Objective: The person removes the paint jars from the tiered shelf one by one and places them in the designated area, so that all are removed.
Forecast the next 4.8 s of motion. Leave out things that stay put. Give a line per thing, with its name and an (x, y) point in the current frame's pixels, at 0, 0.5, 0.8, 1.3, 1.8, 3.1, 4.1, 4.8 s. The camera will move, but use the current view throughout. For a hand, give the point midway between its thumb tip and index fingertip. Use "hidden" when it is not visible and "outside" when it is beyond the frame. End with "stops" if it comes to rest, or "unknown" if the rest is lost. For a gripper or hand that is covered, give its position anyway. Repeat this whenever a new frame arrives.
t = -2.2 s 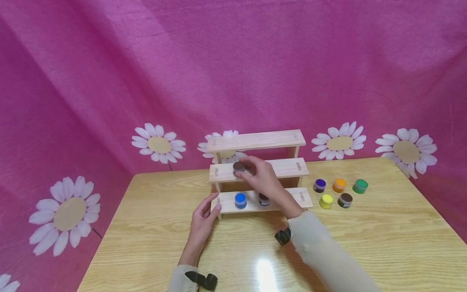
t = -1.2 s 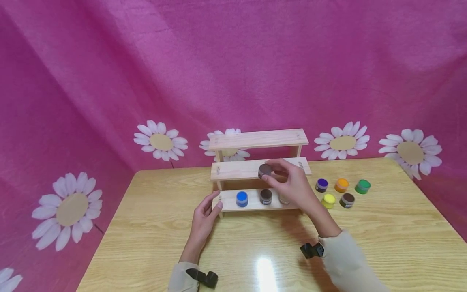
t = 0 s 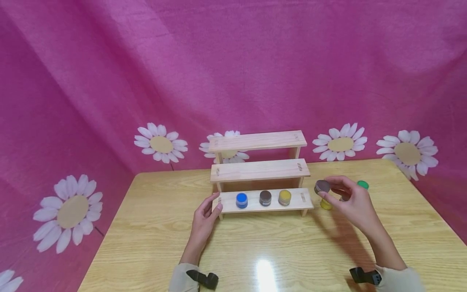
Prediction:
dark brown paint jar: (322, 188) (349, 187) (358, 189) (365, 198) stops
right hand: (321, 185) (347, 184) (354, 186) (361, 193) (363, 196) (319, 187) (289, 195) (286, 194)

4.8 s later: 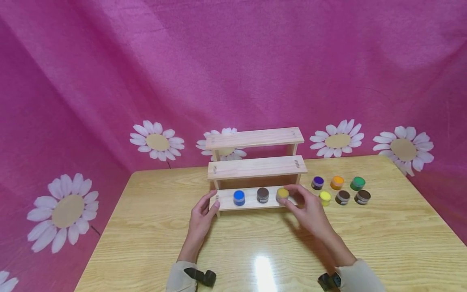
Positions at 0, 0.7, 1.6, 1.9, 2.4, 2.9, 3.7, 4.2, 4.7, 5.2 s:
ochre yellow paint jar: (282, 195) (298, 197) (325, 211) (329, 214) stops
right hand: (283, 192) (297, 193) (323, 206) (326, 211) (328, 210) (322, 199) (284, 191) (268, 189) stops

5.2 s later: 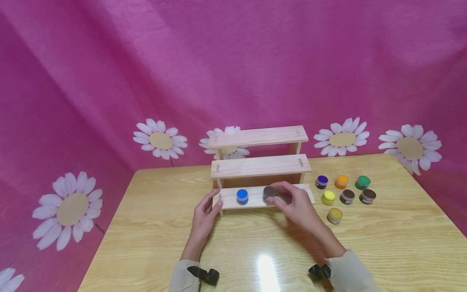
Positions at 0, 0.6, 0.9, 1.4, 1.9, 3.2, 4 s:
brown paint jar: (269, 194) (285, 196) (296, 196) (324, 199) (346, 205) (357, 216) (357, 215)
right hand: (271, 191) (286, 193) (297, 192) (323, 197) (345, 202) (355, 213) (332, 198)

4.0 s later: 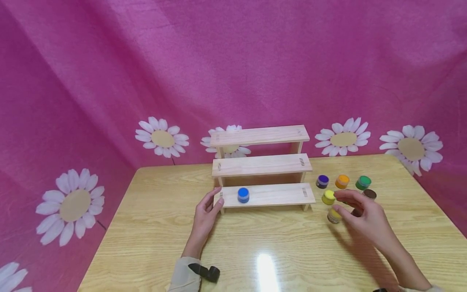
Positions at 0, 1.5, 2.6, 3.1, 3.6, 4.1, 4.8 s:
blue paint jar: (243, 195) (243, 195) (245, 195) (257, 198) (277, 200) (305, 199) (342, 194)
right hand: (332, 198) (257, 191) (246, 192) (257, 194) (276, 198) (304, 195) (338, 189)

